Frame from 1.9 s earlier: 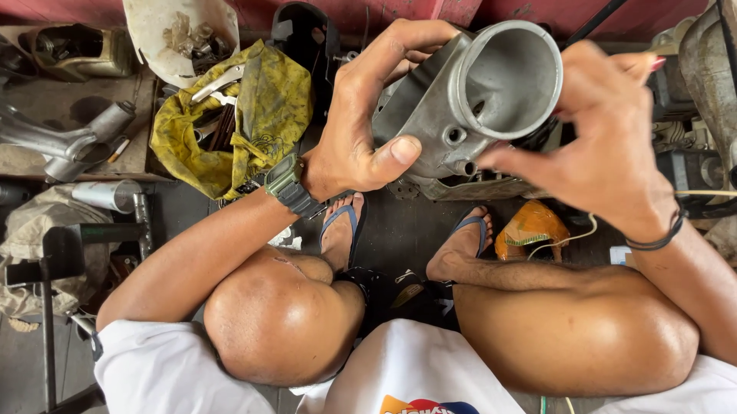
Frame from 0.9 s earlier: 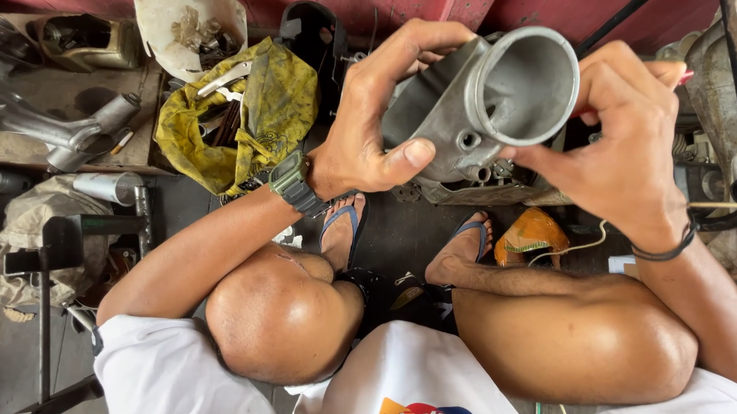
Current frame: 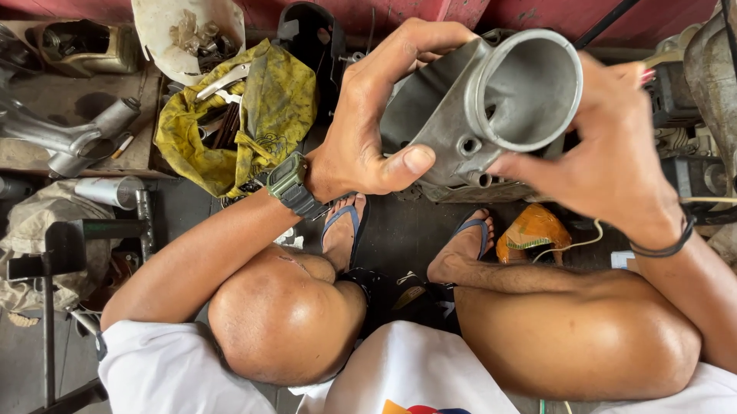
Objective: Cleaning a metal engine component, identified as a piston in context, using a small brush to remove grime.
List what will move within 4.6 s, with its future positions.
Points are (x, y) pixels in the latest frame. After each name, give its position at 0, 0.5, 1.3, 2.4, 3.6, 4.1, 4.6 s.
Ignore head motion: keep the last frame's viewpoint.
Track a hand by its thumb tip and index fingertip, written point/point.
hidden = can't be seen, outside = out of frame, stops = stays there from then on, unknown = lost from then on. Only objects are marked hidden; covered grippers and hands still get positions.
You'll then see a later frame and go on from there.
grey cast-metal engine component with round opening: (484, 113) (487, 115) (482, 103) (480, 90) (479, 84) stops
small red-handled brush: (646, 76) (640, 87) (676, 70) (644, 68) (653, 66) (650, 77) (679, 67)
left hand: (434, 158)/(464, 38) (438, 153)/(470, 43) (433, 146)/(463, 34) (437, 139)/(454, 25) (440, 134)/(452, 18) (436, 134)/(452, 20) (439, 130)/(456, 16)
right hand: (492, 162)/(513, 81) (476, 187)/(505, 119) (505, 142)/(544, 85) (460, 172)/(511, 117) (461, 171)/(505, 103) (464, 174)/(516, 140) (482, 151)/(542, 121)

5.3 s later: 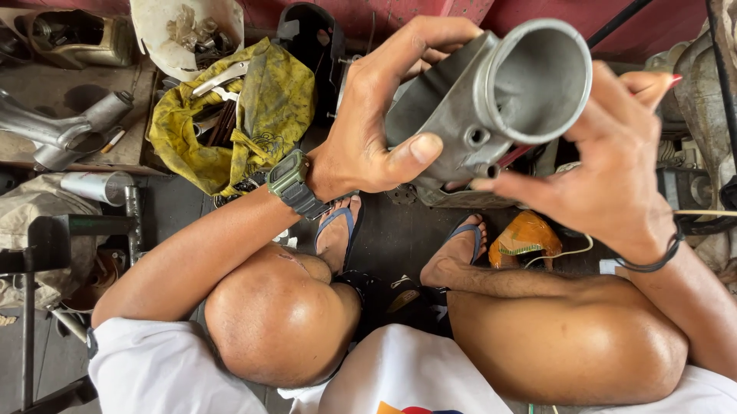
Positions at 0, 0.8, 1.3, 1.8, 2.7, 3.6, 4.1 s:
grey cast-metal engine component with round opening: (488, 103) (483, 112) (489, 131) (490, 131) (499, 144) (501, 127) (498, 129)
small red-handled brush: (673, 80) (702, 66) (676, 77) (694, 79) (645, 68) (670, 54) (679, 64)
left hand: (441, 146)/(472, 34) (429, 146)/(479, 45) (437, 159)/(486, 63) (438, 163)/(482, 62) (450, 175)/(499, 80) (453, 160)/(500, 66) (452, 153)/(496, 65)
right hand: (476, 170)/(522, 79) (490, 148)/(554, 94) (481, 185)/(518, 102) (491, 170)/(534, 97) (491, 193)/(551, 111) (491, 152)/(578, 71) (503, 166)/(587, 79)

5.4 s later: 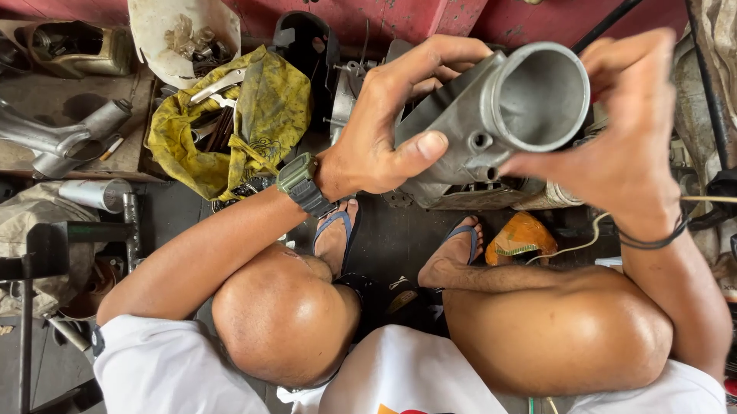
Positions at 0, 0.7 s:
right hand: (492, 145)/(582, 69) (498, 149)/(590, 82)

